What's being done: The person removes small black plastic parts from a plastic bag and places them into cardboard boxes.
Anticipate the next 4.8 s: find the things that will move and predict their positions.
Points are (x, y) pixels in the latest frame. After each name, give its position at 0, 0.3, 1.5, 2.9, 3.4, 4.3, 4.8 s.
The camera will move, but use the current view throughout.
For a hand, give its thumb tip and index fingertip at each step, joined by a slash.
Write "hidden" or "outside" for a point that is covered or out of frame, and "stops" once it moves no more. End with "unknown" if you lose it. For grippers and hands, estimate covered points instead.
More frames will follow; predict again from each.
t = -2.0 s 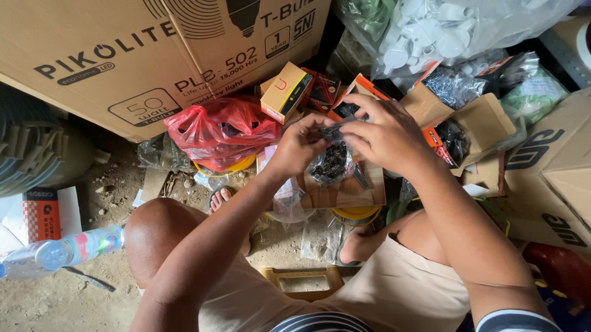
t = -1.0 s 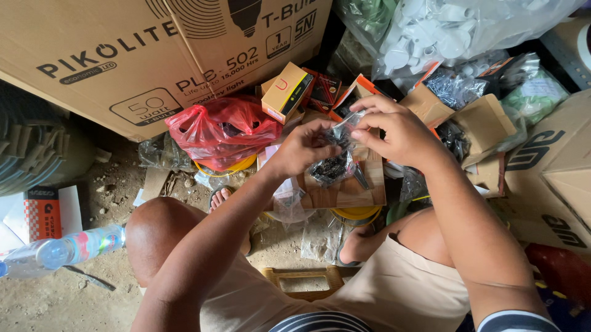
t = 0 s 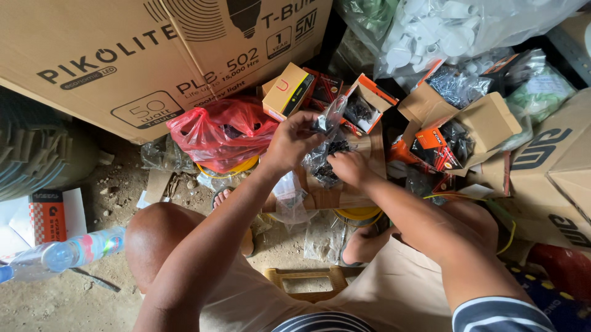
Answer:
small clear plastic bag of black parts: (330, 117) (330, 115) (333, 116) (338, 124) (333, 121) (318, 118) (321, 125)
left hand: (327, 138)/(325, 119) (328, 138)/(325, 120) (326, 140)/(325, 121) (328, 135)/(332, 122) (317, 123)/(326, 114) (300, 116)/(309, 111) (305, 124)/(312, 110)
right hand: (335, 170)/(333, 162) (332, 164)/(332, 164) (357, 102)/(356, 92) (355, 127)/(361, 127) (353, 115)/(354, 115) (333, 176)/(330, 167) (325, 174)/(332, 173)

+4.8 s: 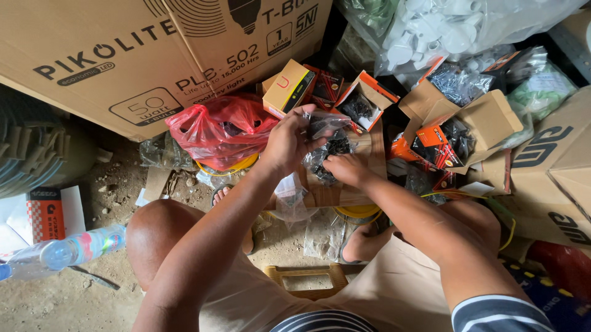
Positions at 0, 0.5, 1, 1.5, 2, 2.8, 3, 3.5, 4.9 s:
small clear plastic bag of black parts: (323, 123) (317, 118) (324, 120) (330, 129) (328, 126) (345, 130) (348, 134) (344, 125) (328, 112)
left hand: (307, 121)/(314, 107) (302, 117)/(308, 101) (308, 120)/(313, 104) (318, 125)/(322, 114) (317, 121)/(323, 114) (351, 161)/(345, 123) (347, 152)/(347, 130) (341, 145)/(351, 127) (334, 130)/(331, 114)
right hand: (326, 172)/(333, 170) (339, 151)/(336, 144) (369, 101)/(363, 89) (349, 122)/(345, 111) (350, 115)/(348, 109) (359, 114)/(359, 107) (361, 114)/(360, 109) (373, 101)/(370, 99) (337, 168)/(336, 165)

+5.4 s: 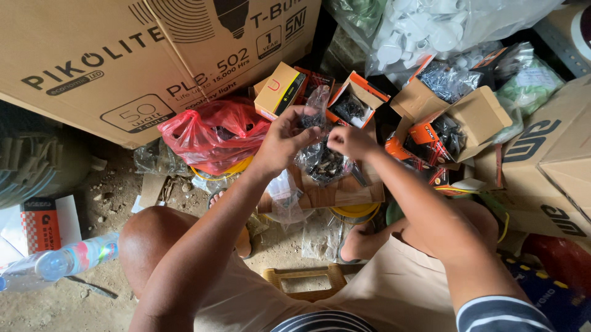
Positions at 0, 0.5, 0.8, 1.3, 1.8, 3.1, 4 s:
small clear plastic bag of black parts: (315, 110) (327, 122) (326, 125) (332, 135) (337, 144) (327, 122) (326, 121)
left hand: (319, 129)/(314, 111) (332, 140)/(328, 119) (329, 140)/(325, 119) (337, 149)/(336, 128) (337, 164)/(341, 143) (329, 141)/(327, 121) (325, 141)/(323, 121)
right hand: (327, 144)/(329, 145) (344, 110)/(346, 102) (348, 115)/(350, 111) (349, 122)/(347, 122) (357, 142)/(357, 146) (328, 165)/(329, 166) (330, 155)/(328, 151)

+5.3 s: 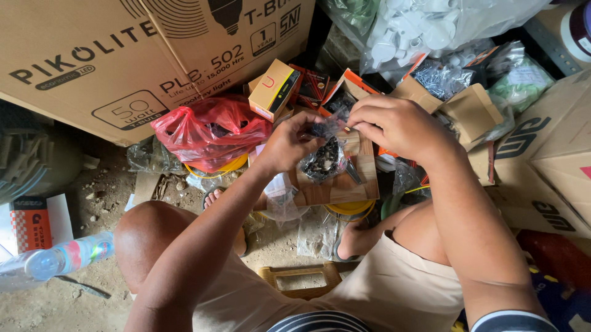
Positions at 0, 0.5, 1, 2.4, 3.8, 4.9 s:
small clear plastic bag of black parts: (328, 126) (329, 131) (320, 116) (318, 117) (329, 134) (324, 121)
left hand: (323, 144)/(324, 124) (326, 146)/(328, 127) (314, 132)/(319, 112) (309, 132)/(314, 116) (320, 149)/(327, 129) (315, 137)/(322, 120)
right hand: (357, 123)/(354, 124) (346, 112)/(342, 107) (334, 148)/(337, 147) (326, 165)/(326, 164) (351, 121)/(347, 114) (343, 126)/(341, 122)

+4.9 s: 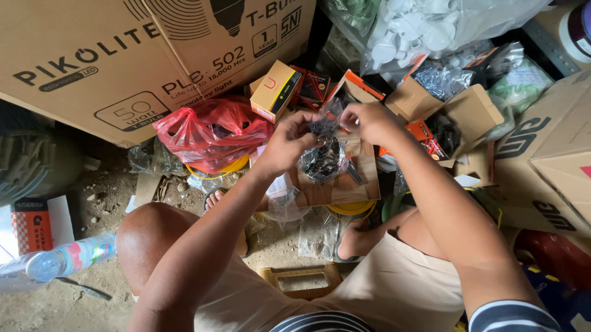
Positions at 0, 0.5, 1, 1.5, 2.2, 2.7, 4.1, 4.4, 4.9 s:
right hand: (344, 126)/(343, 122) (321, 153)/(323, 146) (318, 162)/(322, 150) (319, 158)/(324, 151) (328, 150)/(326, 146) (347, 105)/(344, 98) (341, 130)/(342, 127) (328, 160)/(330, 161) (327, 163)/(328, 164)

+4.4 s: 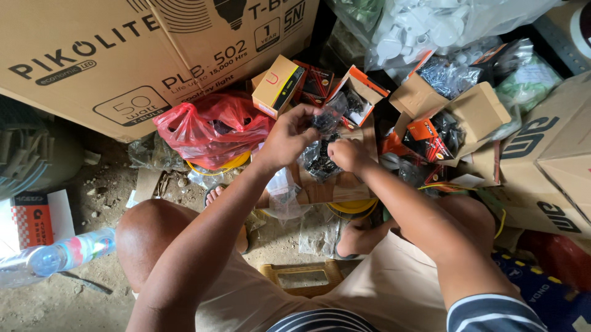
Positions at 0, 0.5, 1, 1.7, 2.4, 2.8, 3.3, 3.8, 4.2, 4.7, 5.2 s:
small clear plastic bag of black parts: (330, 114) (329, 116) (328, 115) (326, 114) (333, 123) (332, 128) (330, 134) (335, 145) (334, 147) (331, 143) (317, 115)
left hand: (322, 136)/(325, 114) (318, 135)/(324, 113) (318, 135)/(323, 113) (315, 134)/(322, 113) (321, 139)/(328, 117) (322, 141)/(329, 119) (327, 145)/(334, 121) (337, 163)/(342, 137) (338, 164)/(342, 141) (335, 161)/(338, 138) (321, 140)/(315, 117)
right hand: (330, 156)/(332, 158) (329, 160)/(330, 161) (329, 155)/(332, 152) (343, 114)/(338, 111) (352, 113)/(347, 105) (354, 119)/(342, 113) (346, 154)/(344, 126) (353, 153)/(344, 131) (345, 159)/(335, 139) (351, 146)/(348, 141) (356, 116)/(353, 109)

